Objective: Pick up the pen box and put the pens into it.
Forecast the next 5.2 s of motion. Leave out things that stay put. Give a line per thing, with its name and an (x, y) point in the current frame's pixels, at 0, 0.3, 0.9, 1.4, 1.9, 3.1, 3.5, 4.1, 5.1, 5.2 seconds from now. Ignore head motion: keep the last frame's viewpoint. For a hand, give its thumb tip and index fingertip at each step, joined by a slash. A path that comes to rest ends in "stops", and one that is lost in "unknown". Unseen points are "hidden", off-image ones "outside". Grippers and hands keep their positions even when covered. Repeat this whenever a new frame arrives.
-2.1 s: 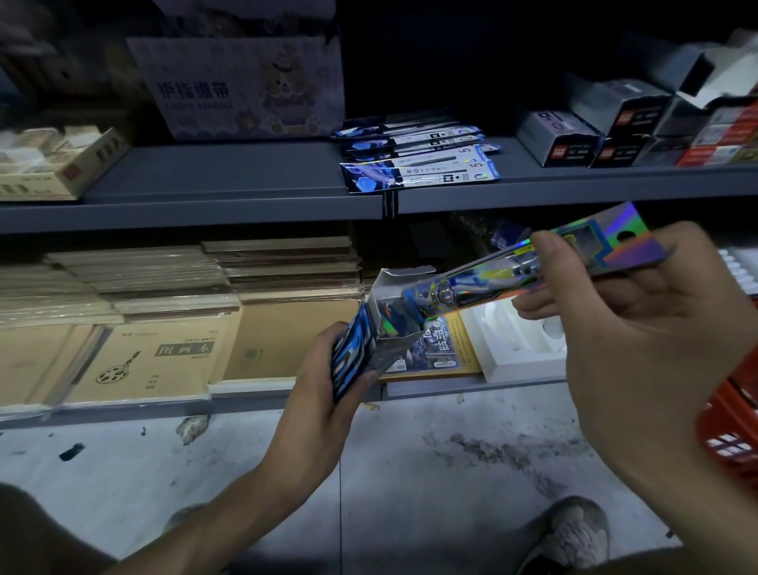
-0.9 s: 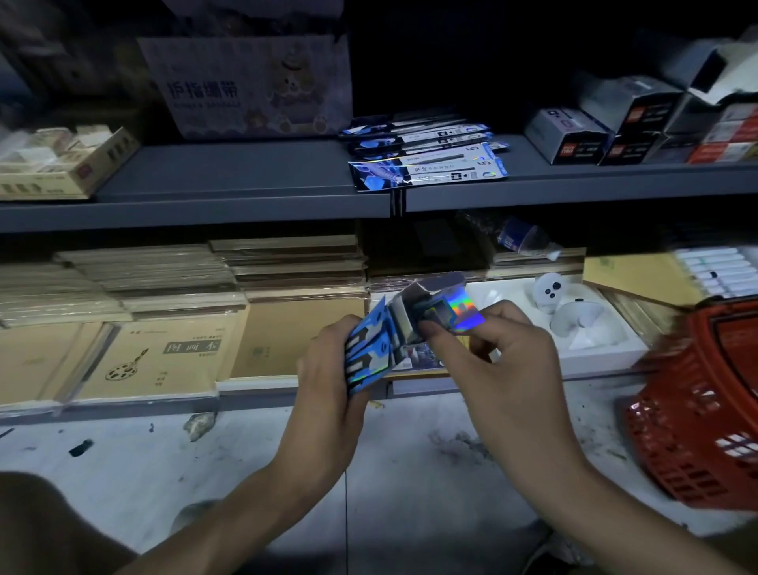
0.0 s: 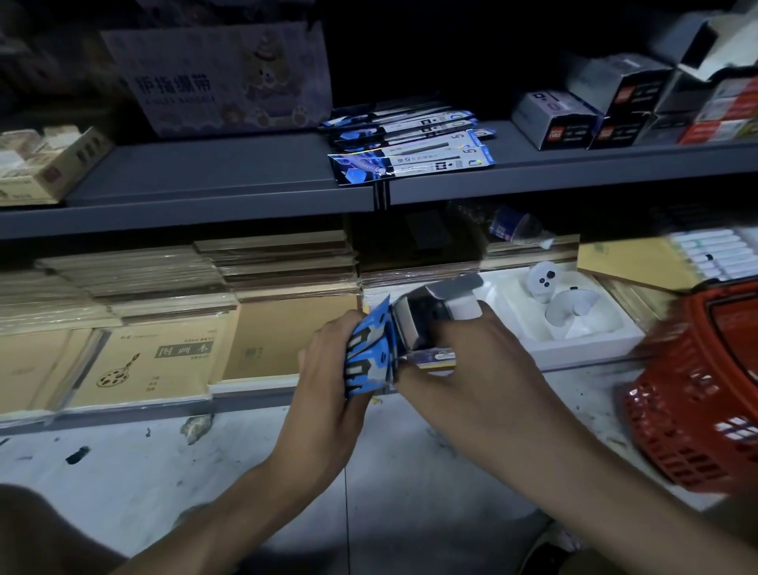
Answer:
holographic pen box: (400, 333) (382, 326) (406, 330) (389, 349) (381, 376) (406, 393) (381, 365) (389, 341) (377, 337) (376, 333)
bunch of blue pen packets: (368, 352) (354, 346) (375, 347) (367, 374) (364, 392) (385, 388) (350, 367) (356, 361) stops
holographic blue pen packet: (426, 318) (406, 307) (431, 309) hidden hidden hidden hidden hidden hidden hidden
holographic blue pen packet: hidden hidden hidden hidden (380, 369) (414, 314) (526, 242) (511, 268) (426, 307) (420, 312)
left hand: (374, 374)/(372, 320) (365, 365)/(357, 316) (379, 367)/(375, 315) (362, 403)/(360, 348) (344, 411)/(360, 355) (385, 409)/(383, 360) (370, 390)/(361, 345) (370, 385)/(358, 335) (364, 382)/(353, 335) (359, 382)/(350, 333)
right hand: (396, 360)/(406, 377) (415, 339)/(400, 344) (426, 359)/(409, 352) (437, 357)/(418, 342) (401, 364)/(402, 368) (421, 308)/(424, 295) (553, 216)/(562, 227) (511, 251)/(511, 264) (413, 322)/(420, 350) (409, 325)/(413, 354)

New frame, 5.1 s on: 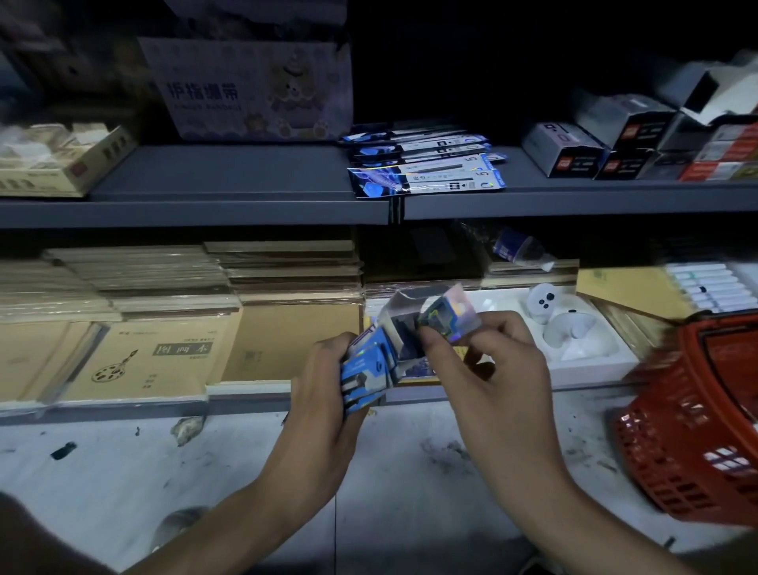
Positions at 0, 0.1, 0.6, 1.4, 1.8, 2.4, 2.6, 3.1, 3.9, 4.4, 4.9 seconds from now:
holographic pen box: (386, 346) (385, 343) (400, 340) (409, 346) (398, 343) (386, 341) (391, 350) (380, 342) (392, 349) (425, 409) (387, 383)
bunch of blue pen packets: (364, 371) (363, 370) (378, 368) (384, 374) (371, 369) (377, 374) (380, 385) (376, 384) (388, 390) (407, 406) (362, 367)
holographic blue pen packet: (438, 320) (432, 324) (435, 328) (441, 340) (432, 329) hidden hidden hidden hidden hidden hidden
holographic blue pen packet: hidden hidden hidden hidden hidden hidden (397, 366) (397, 352) (411, 346) (432, 348) (524, 268)
left hand: (370, 390)/(363, 343) (366, 390)/(361, 341) (376, 392)/(376, 340) (384, 391)/(389, 340) (382, 384)/(378, 335) (366, 403)/(372, 345) (363, 420)/(368, 357) (349, 418)/(355, 348) (381, 403)/(376, 354) (408, 424)/(404, 378) (383, 393)/(368, 353)
right hand: (425, 333)/(431, 362) (422, 336)/(424, 365) (424, 342)/(415, 382) (447, 391)/(429, 390) (454, 383)/(409, 373) (448, 344)/(447, 340) (393, 372)/(427, 363) (445, 331)/(444, 334) (445, 339)/(437, 310) (439, 345)/(453, 334) (581, 236)/(598, 247)

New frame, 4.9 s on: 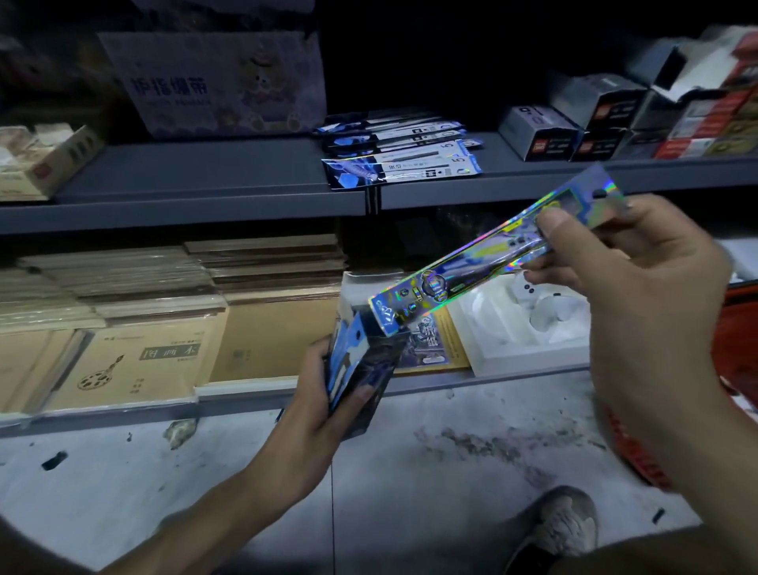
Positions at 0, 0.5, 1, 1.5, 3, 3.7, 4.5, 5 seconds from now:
holographic pen box: (371, 373) (374, 349) (378, 338) (374, 333) (392, 336) (384, 343) (367, 329) (365, 326)
bunch of blue pen packets: (345, 359) (354, 364) (365, 370) (367, 371) (380, 373) (380, 385) (365, 358) (360, 346)
holographic blue pen packet: (497, 251) (482, 273) (440, 299) (421, 315) (434, 326) (416, 340) hidden hidden
holographic blue pen packet: hidden hidden hidden hidden hidden hidden (378, 370) (398, 350)
left hand: (367, 384)/(351, 344) (369, 383)/(356, 335) (364, 388)/(364, 340) (359, 391)/(360, 344) (384, 392)/(384, 349) (359, 402)/(372, 350) (362, 392)/(355, 343) (371, 385)/(363, 342)
right hand: (551, 216)/(568, 226) (543, 230)/(566, 239) (433, 305)/(444, 321) (417, 338)/(437, 371) (426, 341)/(431, 363) (417, 384)/(407, 390) (402, 345)/(413, 357) (420, 325)/(436, 351)

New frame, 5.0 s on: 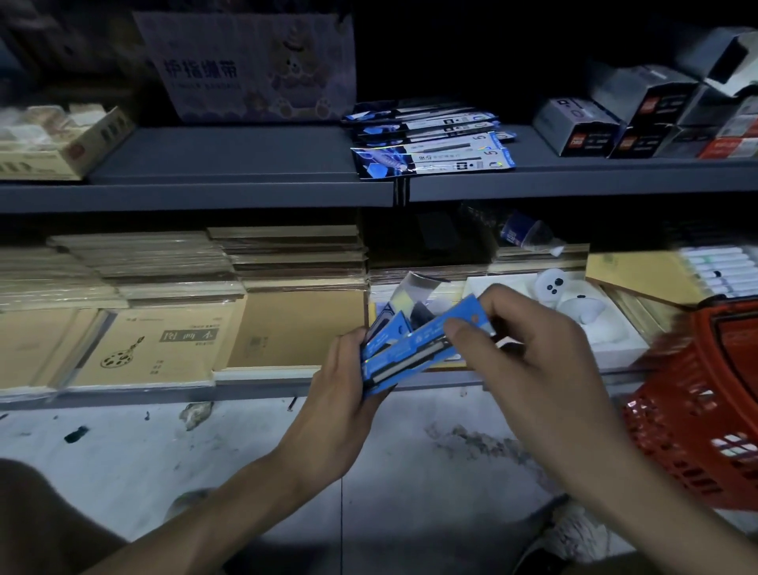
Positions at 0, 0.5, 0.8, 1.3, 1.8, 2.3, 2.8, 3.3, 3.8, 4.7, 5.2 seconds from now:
holographic pen box: (387, 320) (392, 364) (407, 374) (382, 366) (396, 349) (399, 344) (397, 343) (394, 337) (408, 337) (412, 336) (424, 333)
bunch of blue pen packets: (381, 339) (382, 346) (392, 369) (355, 361) (365, 371) (375, 384) (373, 383) (375, 378) (384, 379) (383, 377) (399, 375)
holographic blue pen packet: (423, 346) (422, 334) (439, 350) (546, 257) (538, 282) (484, 311) (464, 305) (451, 313) (471, 309) (458, 317) (475, 313)
left hand: (391, 379)/(385, 335) (402, 380)/(396, 339) (408, 397)/(405, 348) (383, 378)/(375, 341) (386, 379)/(383, 337) (395, 390)/(393, 345) (394, 387)/(390, 341) (389, 387)/(390, 333) (398, 387)/(401, 337) (385, 390)/(399, 333) (415, 382)/(425, 328)
right hand: (451, 321)/(466, 349) (422, 370)/(413, 308) (415, 377)/(428, 358) (549, 235)/(550, 269) (517, 259)/(537, 278) (439, 306)/(465, 325) (449, 313)/(461, 331) (444, 334)/(448, 372) (450, 310)/(477, 376) (448, 336)/(460, 365) (462, 352)/(470, 385)

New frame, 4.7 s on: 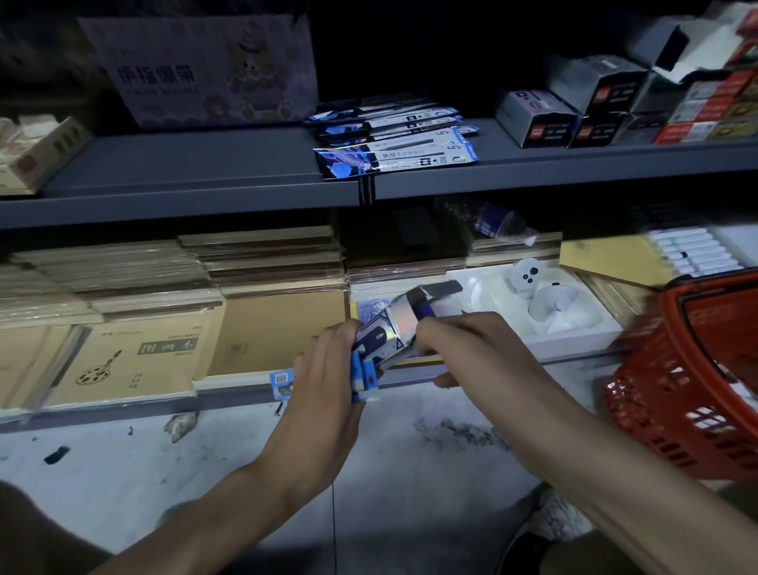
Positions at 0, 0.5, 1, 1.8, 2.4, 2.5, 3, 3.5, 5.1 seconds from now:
holographic pen box: (385, 333) (394, 330) (359, 333) (339, 297) (323, 360) (327, 357) (341, 352) (305, 340) (349, 397)
bunch of blue pen packets: (358, 376) (371, 373) (334, 343) (362, 317) (405, 324) (400, 339) (364, 364) (331, 361) (360, 401)
holographic blue pen packet: hidden hidden hidden hidden hidden hidden (387, 338) (453, 317) (490, 289)
left hand: (361, 389)/(371, 332) (388, 378)/(393, 325) (373, 354)/(359, 327) (355, 344)/(333, 321) (334, 336)/(357, 338) (340, 322)/(364, 327) (383, 360)/(374, 342) (341, 363)/(332, 348) (375, 410)/(380, 388)
right hand: (413, 331)/(429, 359) (426, 346)/(434, 378) (384, 343)/(388, 356) (399, 276)/(394, 295) (465, 237)/(469, 265) (447, 253)/(461, 284) (404, 290)/(395, 300) (465, 256)/(463, 264) (504, 272)/(510, 265)

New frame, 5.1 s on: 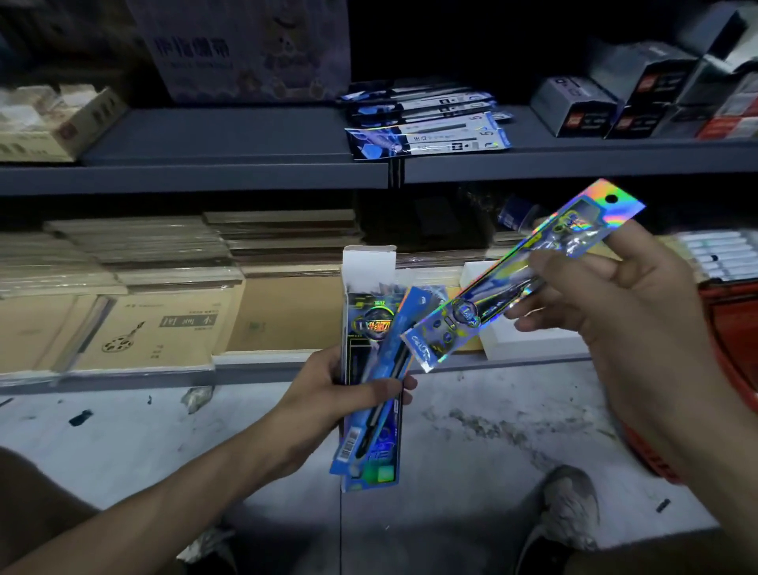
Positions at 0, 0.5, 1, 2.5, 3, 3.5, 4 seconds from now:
holographic pen box: (368, 377) (368, 372) (369, 343) (393, 359) (382, 361) (376, 358) (381, 354)
bunch of blue pen packets: (379, 382) (394, 386) (408, 356) (419, 374) hidden hidden hidden
holographic blue pen packet: (521, 276) (531, 250) (502, 279) (456, 296) (442, 316) (422, 326) (426, 323)
left hand: (395, 391)/(399, 370) (402, 400)/(398, 368) (393, 390)/(376, 365) (404, 400)/(387, 358) (387, 396)/(378, 350) (385, 390)/(375, 344) (382, 389)/(375, 332)
right hand: (537, 259)/(543, 252) (545, 244)/(544, 248) (515, 255)/(522, 239) (429, 311)/(453, 330) (405, 331)/(437, 344) (426, 371)/(452, 384) (431, 385)/(453, 375)

